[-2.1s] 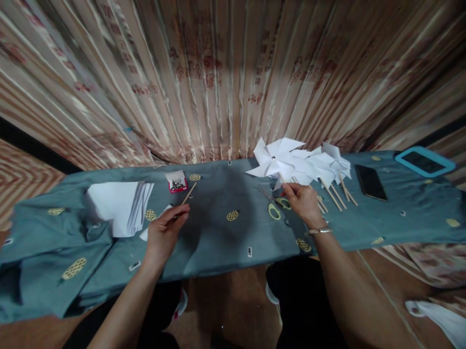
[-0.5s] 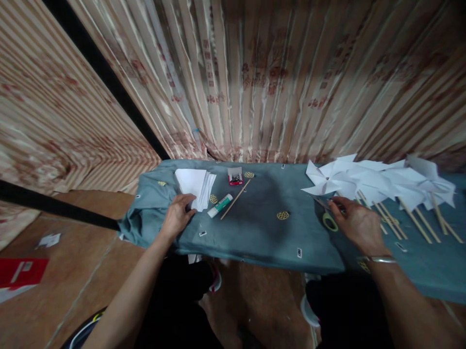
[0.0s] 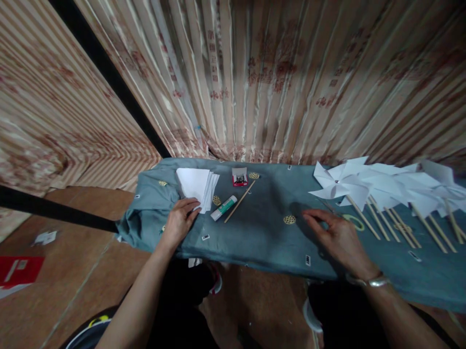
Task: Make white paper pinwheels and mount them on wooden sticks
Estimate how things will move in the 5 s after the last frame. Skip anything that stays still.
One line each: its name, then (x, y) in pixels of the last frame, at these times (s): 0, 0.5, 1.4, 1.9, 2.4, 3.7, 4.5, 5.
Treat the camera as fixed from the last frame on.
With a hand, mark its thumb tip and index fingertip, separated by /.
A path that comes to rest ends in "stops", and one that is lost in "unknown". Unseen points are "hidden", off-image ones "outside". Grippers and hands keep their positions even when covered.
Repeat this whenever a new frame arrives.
square white paper sheet: (194, 185) (194, 185) (193, 188) (194, 188) (221, 185) (297, 231) (292, 227) (292, 227)
left hand: (199, 209)/(201, 206) (183, 204)/(188, 194) (164, 209)/(175, 202) (163, 206)/(173, 200) (216, 216)/(206, 193) (282, 244)/(286, 227) (296, 265)/(303, 244) (298, 272)/(301, 242)

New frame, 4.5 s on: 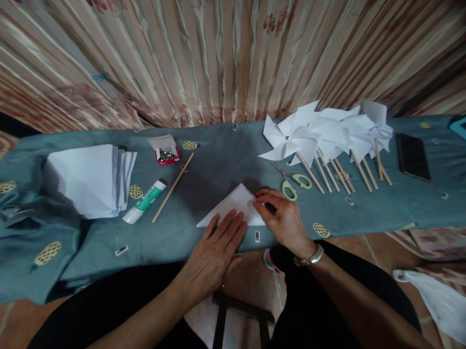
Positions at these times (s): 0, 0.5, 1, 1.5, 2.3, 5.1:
square white paper sheet: (235, 208) (236, 208) (236, 207) (236, 207) (238, 206) (244, 213)
left hand: (242, 252)/(248, 226) (245, 257)/(247, 224) (245, 256)/(247, 224) (246, 256)/(245, 223) (248, 252)/(247, 220) (210, 255)/(211, 226)
right hand: (256, 202)/(253, 205) (257, 201)/(254, 204) (256, 200)/(255, 204) (256, 200)/(255, 202) (259, 199)/(256, 201) (456, 321)/(430, 288)

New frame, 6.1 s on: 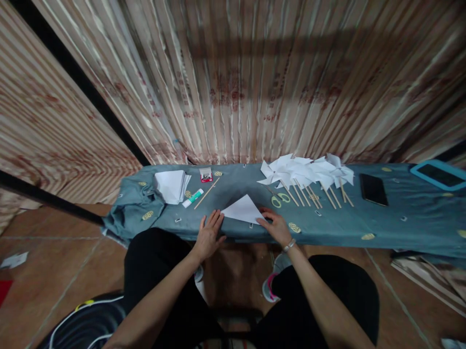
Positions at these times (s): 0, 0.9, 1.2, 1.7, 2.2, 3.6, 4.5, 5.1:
square white paper sheet: (245, 210) (228, 216) (231, 216) (228, 210) stops
left hand: (222, 234)/(224, 214) (217, 224)/(222, 228) (215, 226)/(221, 227) (223, 226)/(227, 225) (220, 213)/(222, 219) (218, 215)/(221, 213) stops
right hand: (257, 218)/(258, 220) (238, 242)/(228, 226) (243, 230)/(234, 227) (237, 217)/(238, 221) (237, 206)/(237, 211) (237, 205)/(237, 205) stops

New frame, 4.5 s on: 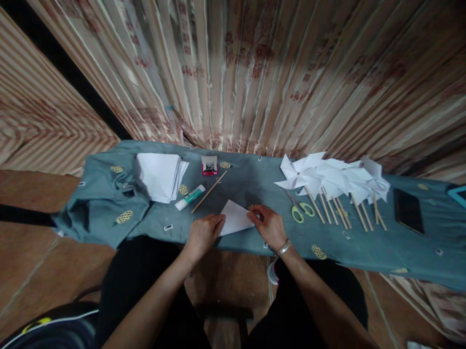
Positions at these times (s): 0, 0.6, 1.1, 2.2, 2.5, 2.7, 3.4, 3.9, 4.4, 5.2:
square white paper sheet: (235, 218) (235, 218) (232, 218) (230, 216) (228, 215) (230, 217) (234, 220) (234, 220) (236, 220) (240, 209)
left hand: (222, 221)/(225, 219) (223, 221)/(226, 220) (224, 220)/(226, 218) (225, 248)/(236, 230) (223, 251)/(234, 230) (218, 253)/(231, 233) (194, 261)/(209, 240) (198, 262)/(207, 239) (216, 237)/(212, 216) (234, 211)/(232, 213)
right hand: (249, 213)/(249, 212) (250, 213)/(248, 211) (232, 223)/(229, 211) (235, 225)/(230, 210) (234, 225)/(230, 210) (238, 225)/(232, 211) (266, 219)/(260, 206) (266, 218)/(260, 206) (259, 226)/(255, 221) (278, 205)/(273, 194)

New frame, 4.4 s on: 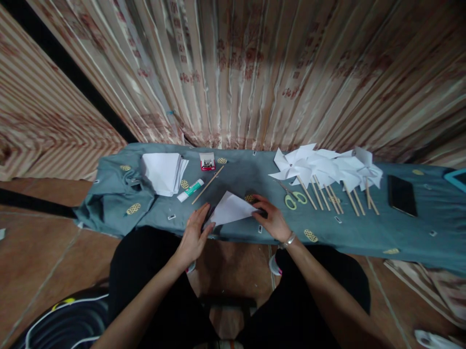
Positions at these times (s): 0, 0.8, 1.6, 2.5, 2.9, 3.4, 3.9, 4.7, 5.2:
square white paper sheet: (232, 209) (236, 200) (224, 177) (223, 174) (229, 178) stops
green-handled scissors: (291, 197) (291, 197) (278, 202) (257, 215) (255, 215) (254, 215) stops
left hand: (213, 223)/(210, 206) (229, 200)/(228, 202) (216, 183)/(214, 181) stops
right hand: (254, 213)/(250, 209) (269, 193)/(265, 183) (280, 207)/(282, 200) (257, 220)/(246, 213) (254, 220)/(244, 216) (252, 224)/(245, 217) (251, 227)/(244, 217) (250, 227)/(244, 218) (248, 228)/(243, 217)

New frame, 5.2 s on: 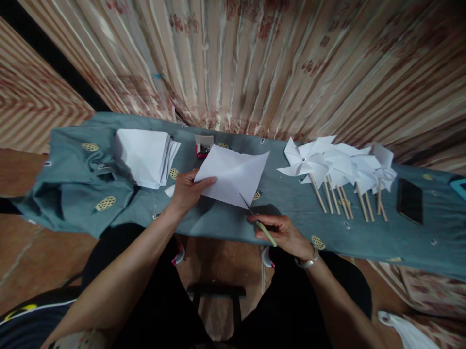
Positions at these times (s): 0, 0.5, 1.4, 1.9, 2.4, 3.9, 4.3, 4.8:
square white paper sheet: (232, 175) (234, 177) (235, 177) (237, 180) (239, 182) (242, 183) stops
left hand: (217, 179)/(214, 178) (220, 181)/(216, 181) (221, 184)/(218, 182) (222, 186)/(220, 185) (225, 188)/(223, 186) (229, 192)/(225, 189) stops
right hand: (253, 237)/(246, 221) (252, 236)/(245, 219) (251, 235)/(248, 217) (251, 235)/(251, 209) (251, 234)/(250, 210) (251, 235)/(248, 213) stops

